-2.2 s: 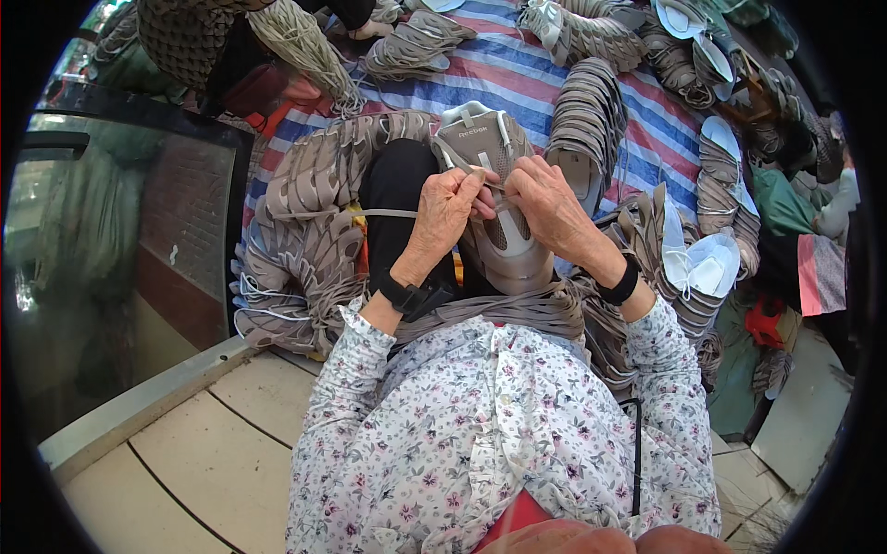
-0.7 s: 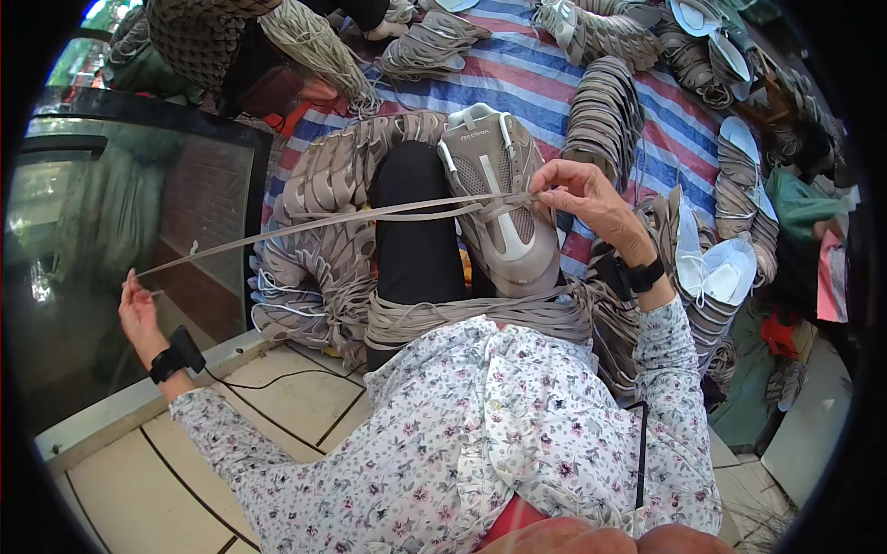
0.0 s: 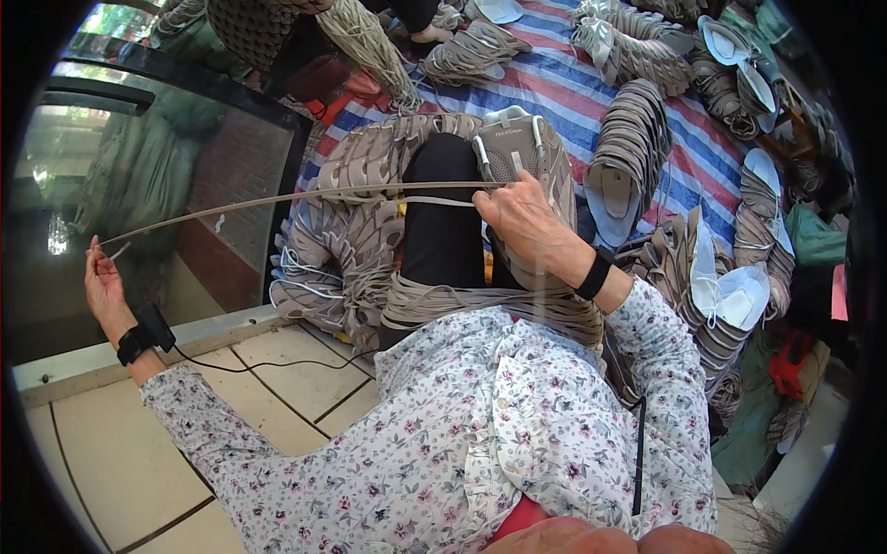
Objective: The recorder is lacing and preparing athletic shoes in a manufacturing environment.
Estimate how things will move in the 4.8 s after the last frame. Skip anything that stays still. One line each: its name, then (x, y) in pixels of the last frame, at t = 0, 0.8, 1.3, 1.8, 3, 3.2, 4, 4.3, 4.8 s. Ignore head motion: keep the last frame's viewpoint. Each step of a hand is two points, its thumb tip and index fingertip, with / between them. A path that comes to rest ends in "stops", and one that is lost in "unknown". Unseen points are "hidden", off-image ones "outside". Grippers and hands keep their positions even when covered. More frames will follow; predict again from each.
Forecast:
taupe and white sneaker upper: (527, 201) (519, 212) (523, 205) (525, 204) (526, 211) (527, 210) (539, 229) (539, 232) (544, 216)
flat taupe shoelace: (488, 187) (515, 202) (519, 193) (520, 192) (527, 207) (527, 207) (520, 223) (505, 219) (543, 206)
left hand: (90, 253)/(93, 239) (119, 304)/(120, 295) (177, 206)/(177, 187) (485, 188)/(485, 204) (492, 199)/(479, 212) (496, 200)/(480, 213) (500, 214)/(493, 223) (500, 219)/(494, 227) (515, 169)/(521, 172)
right hand: (500, 209)/(498, 208) (794, 217)/(788, 211) (807, 328)/(804, 321) (754, 310)/(749, 308) (560, 187)/(554, 183) (554, 186)/(547, 179) (519, 210)/(508, 202) (514, 211)/(508, 201) (609, 132)/(598, 118)

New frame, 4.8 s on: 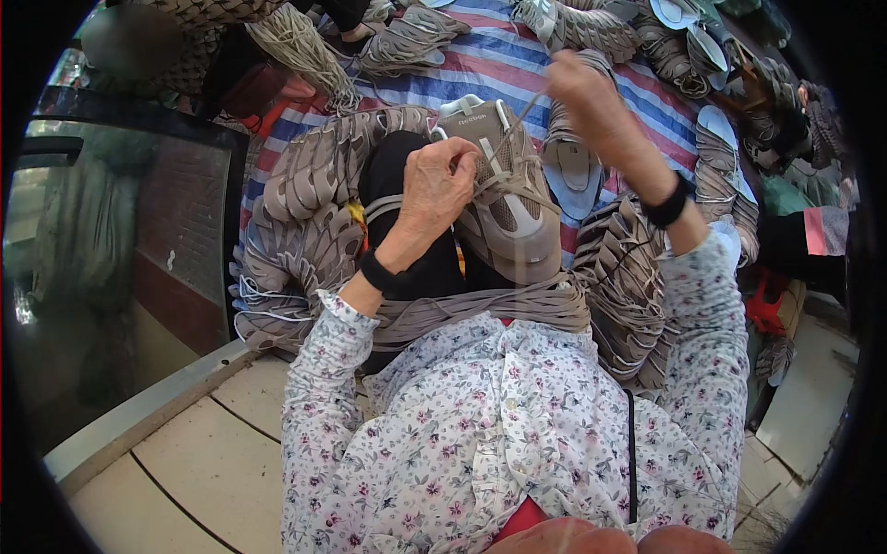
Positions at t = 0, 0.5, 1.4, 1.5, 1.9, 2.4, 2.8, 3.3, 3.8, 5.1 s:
taupe and white sneaker upper: (503, 194) (502, 198) (490, 200) (485, 198) (486, 196) (493, 198) (504, 195) (505, 193) (500, 195) (490, 198)
flat taupe shoelace: (500, 184) (511, 189) (498, 193) (489, 186) (479, 193) (486, 193) (499, 192) (500, 189) (500, 186) (489, 187)
left hand: (469, 151)/(474, 154) (495, 157)/(499, 150) (470, 171)/(470, 170) (426, 163)/(430, 161) (229, 212)/(231, 211) (231, 229)/(231, 226) (148, 280)/(150, 280) (128, 280)/(130, 276) (486, 193)/(479, 181) (461, 186)/(459, 174)
right hand: (559, 106)/(547, 93) (593, 142)/(590, 150) (553, 142)/(552, 145) (573, 117)/(571, 118) (510, 200)/(511, 187) (518, 190)/(515, 185) (538, 175)/(533, 172) (528, 171)/(521, 163) (515, 164)/(517, 161) (581, 129)/(573, 111)

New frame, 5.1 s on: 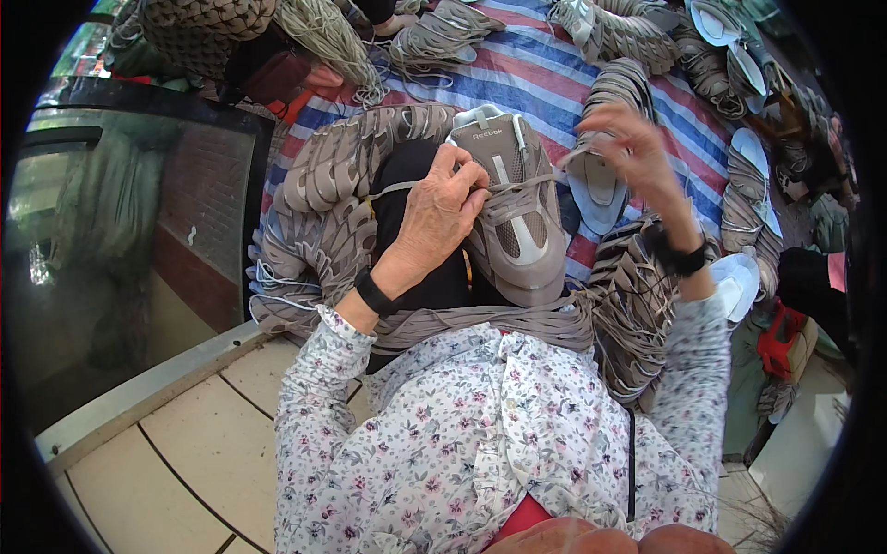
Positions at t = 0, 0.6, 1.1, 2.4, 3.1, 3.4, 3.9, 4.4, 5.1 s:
flat taupe shoelace: (509, 194) (505, 195) (505, 191) (508, 155) (495, 179) (502, 182) (504, 190) (496, 199) (508, 188)
left hand: (481, 191)/(480, 180) (466, 191)/(457, 191) (390, 211)/(396, 222) (399, 145)/(408, 147) (460, 180)/(455, 186) (460, 180)/(453, 190) (469, 183)/(459, 188) (468, 191)/(463, 202) (465, 157)/(470, 160)
right hand: (605, 143)/(598, 124) (531, 164)/(525, 160) (566, 164)/(563, 168) (781, 295)/(778, 290) (639, 194)/(636, 189) (535, 160)/(528, 156) (526, 166)/(522, 160) (487, 180)/(479, 172) (546, 135)/(547, 134)

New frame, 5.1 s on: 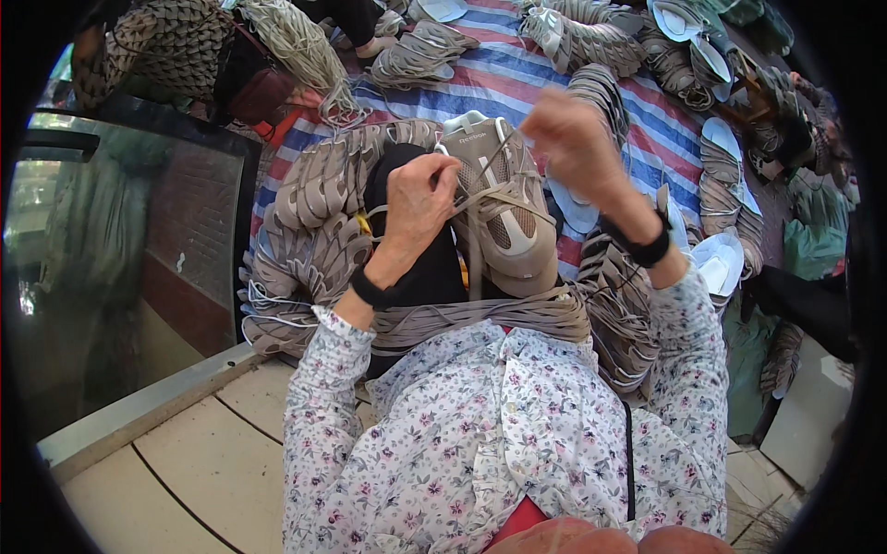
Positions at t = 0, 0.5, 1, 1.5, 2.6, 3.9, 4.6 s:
flat taupe shoelace: (498, 194) (500, 196) (495, 192) (471, 196) (499, 198) stops
left hand: (453, 166)/(458, 168) (489, 171)/(486, 170) (473, 172)/(470, 171) (300, 180)/(299, 178) (174, 270)/(173, 272) (448, 219)/(450, 231) (454, 190)/(450, 180)
right hand: (532, 138)/(533, 136) (508, 180)/(510, 182) (561, 160)/(561, 167) (494, 212)/(495, 195) (533, 184)/(529, 183) (556, 132)/(552, 131) (534, 174)/(527, 159)

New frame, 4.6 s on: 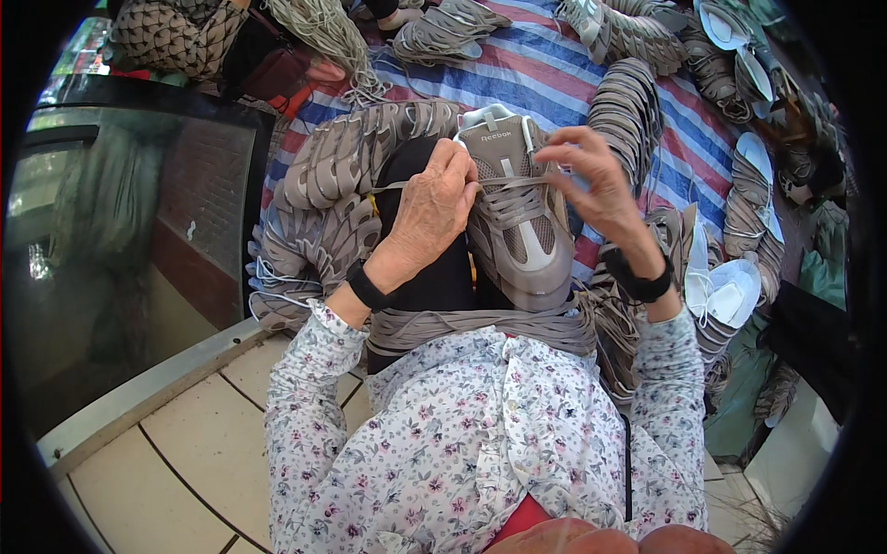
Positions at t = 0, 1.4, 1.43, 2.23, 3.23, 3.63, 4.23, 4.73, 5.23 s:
left hand: (474, 184)/(470, 174) (253, 213)/(264, 202) (237, 219)/(247, 205) (78, 326)/(71, 298) (463, 171)/(463, 179) (462, 174)/(459, 180) (468, 181)/(464, 186) (468, 184)/(464, 187) (476, 177)/(468, 176)
right hand: (559, 176)/(553, 159) (615, 166)/(614, 171) (624, 162)/(621, 168) (776, 244)/(774, 239) (548, 162)/(542, 160) (542, 157)/(540, 155) (497, 174)/(492, 165) stops

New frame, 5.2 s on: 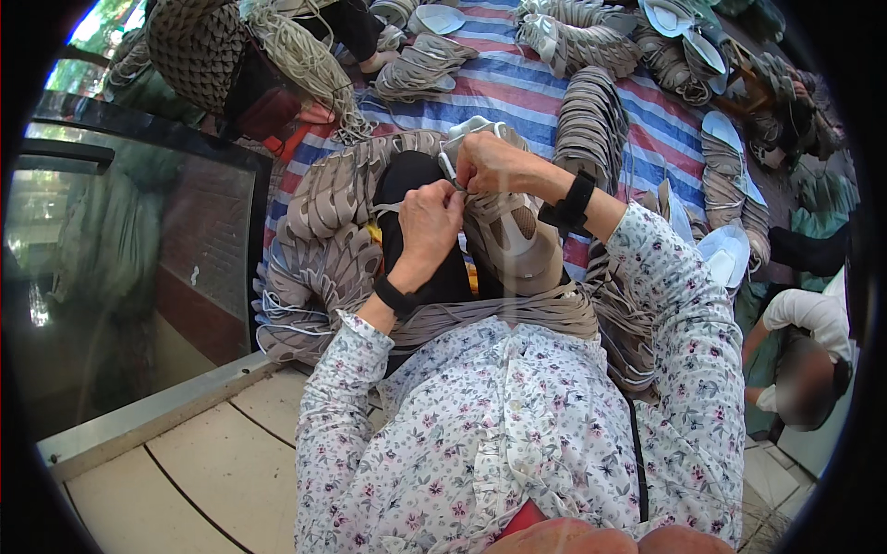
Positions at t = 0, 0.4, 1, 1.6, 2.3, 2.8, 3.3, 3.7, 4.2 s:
flat taupe shoelace: (492, 204) (489, 205) (505, 188) (497, 202) (481, 200) (492, 202) (497, 203) (501, 202) (493, 202)
left hand: (458, 192)/(451, 193) (458, 194)/(458, 210) (487, 159)/(492, 158) (489, 174)/(483, 175) (279, 189)/(280, 188) (262, 223)/(263, 222) (229, 246)/(229, 246) (192, 269)/(192, 268) (452, 219)/(458, 211)
right hand: (479, 187)/(466, 183) (473, 190)/(468, 186) (540, 147)/(541, 141) (509, 173)/(515, 171) (514, 183)/(516, 171) (513, 187)/(514, 185) (525, 204)/(533, 206) (518, 179)/(511, 171) (512, 172)/(517, 171)

